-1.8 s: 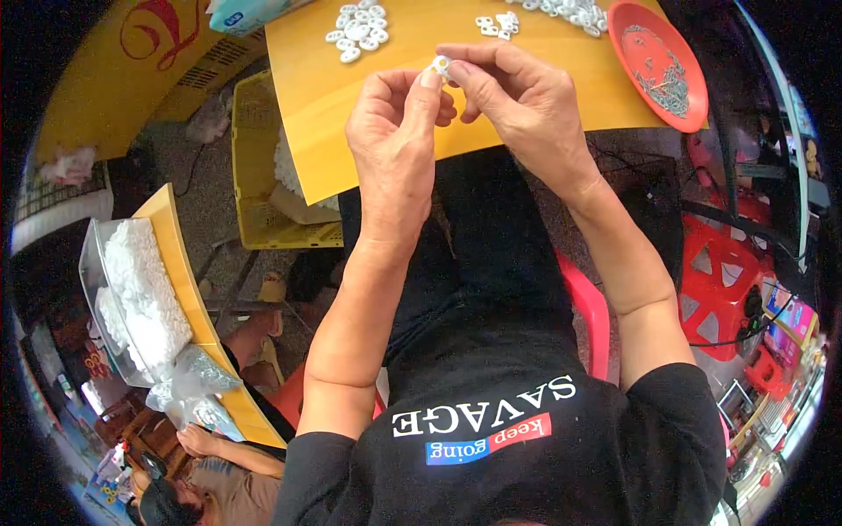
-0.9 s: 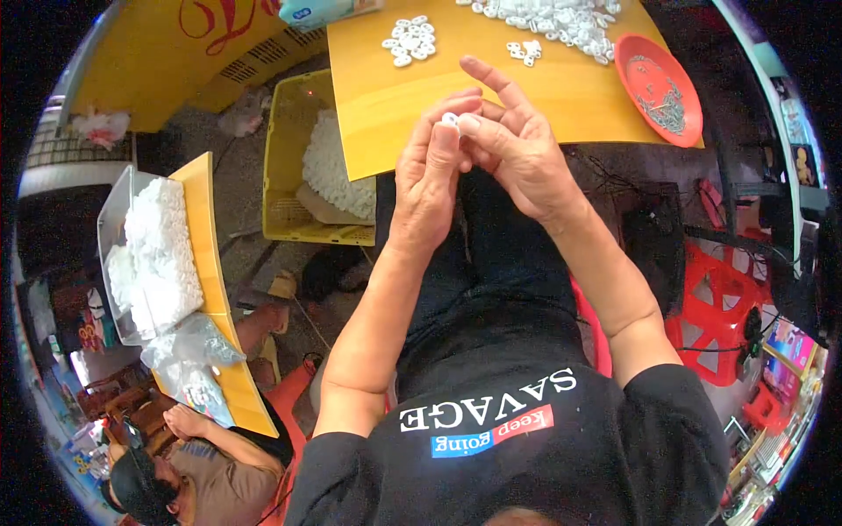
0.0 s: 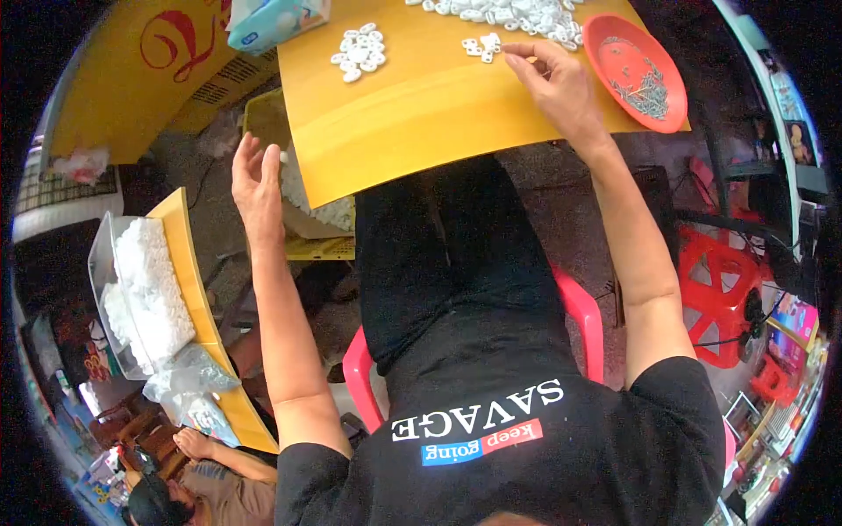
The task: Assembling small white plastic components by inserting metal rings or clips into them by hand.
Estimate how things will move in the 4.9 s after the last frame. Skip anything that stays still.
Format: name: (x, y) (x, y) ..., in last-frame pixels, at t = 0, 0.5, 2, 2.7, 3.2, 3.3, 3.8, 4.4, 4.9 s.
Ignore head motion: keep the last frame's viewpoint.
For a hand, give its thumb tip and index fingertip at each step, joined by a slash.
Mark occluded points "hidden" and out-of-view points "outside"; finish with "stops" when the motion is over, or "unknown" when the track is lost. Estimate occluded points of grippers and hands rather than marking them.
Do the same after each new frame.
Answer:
small white plastic component: hidden hidden hidden (432, 100) (433, 104) (429, 103) (429, 106) (415, 112) (412, 114)
left hand: (273, 145)/(252, 132) (314, 155)/(301, 131) (435, 113)/(442, 111) (430, 104)/(428, 101) (428, 110)/(430, 105) (425, 110)/(427, 106) (426, 112)/(425, 110) (412, 118)/(411, 111) (409, 119)/(409, 113)
right hand: (510, 57)/(508, 50) (468, 34)/(474, 30) (449, 107)/(452, 102) (390, 48)/(390, 41) (404, 49)/(405, 41) (432, 23)/(431, 14) (526, 90)/(527, 82) (655, 86)/(654, 81) (638, 84)/(638, 77)

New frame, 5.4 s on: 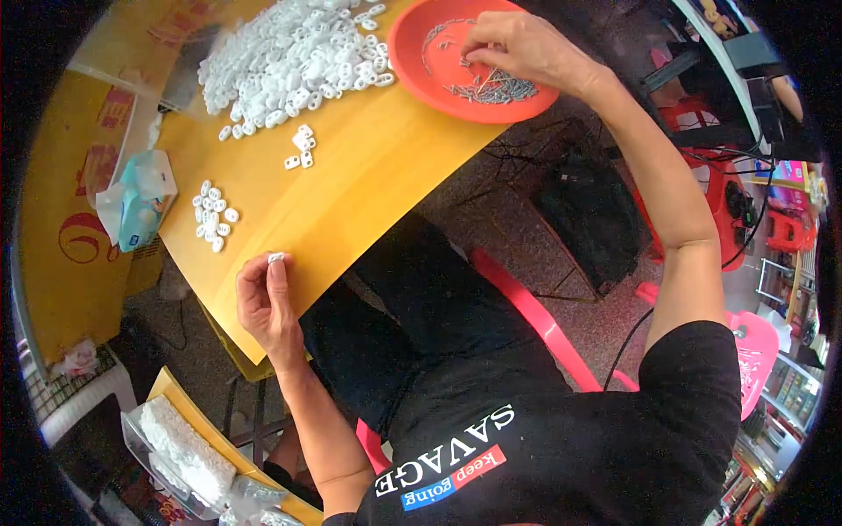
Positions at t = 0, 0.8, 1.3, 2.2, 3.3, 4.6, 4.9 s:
small white plastic component: (276, 258) (276, 257) (277, 256) (275, 257) (267, 266) (278, 324) (278, 303)
tiny metal clip: hidden hidden hidden (464, 59) (296, 225) (278, 321) (279, 309)
left hand: (275, 264)/(273, 256) (275, 263)/(273, 256) (277, 263)/(274, 256) (274, 263)/(273, 256) (270, 275)/(273, 265) (283, 335)/(286, 325) (284, 313)/(286, 307)
right hand: (474, 56)/(472, 47) (477, 49)/(474, 39) (480, 30)/(478, 23) (477, 56)/(474, 47) (307, 221)/(302, 215) (275, 327)/(285, 307) (275, 298)/(285, 291)

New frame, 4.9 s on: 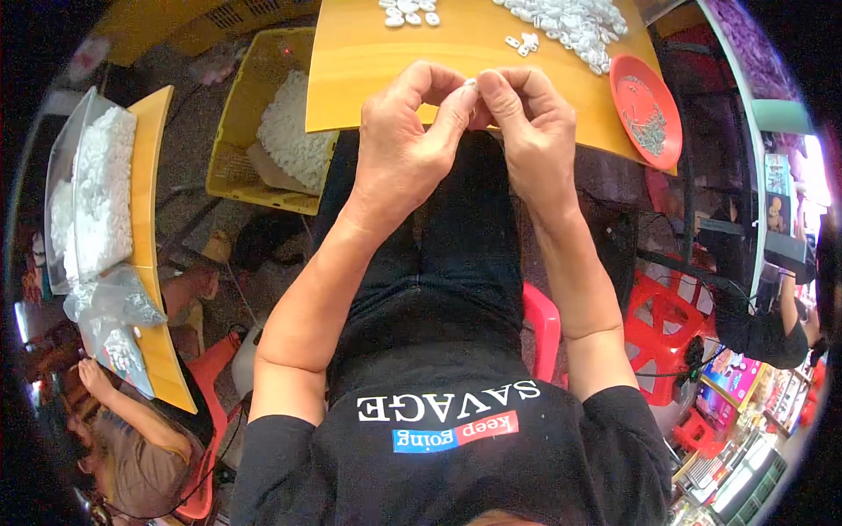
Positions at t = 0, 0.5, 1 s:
right hand: (487, 75)/(478, 85) (499, 69)/(488, 62) (476, 78)/(482, 86)

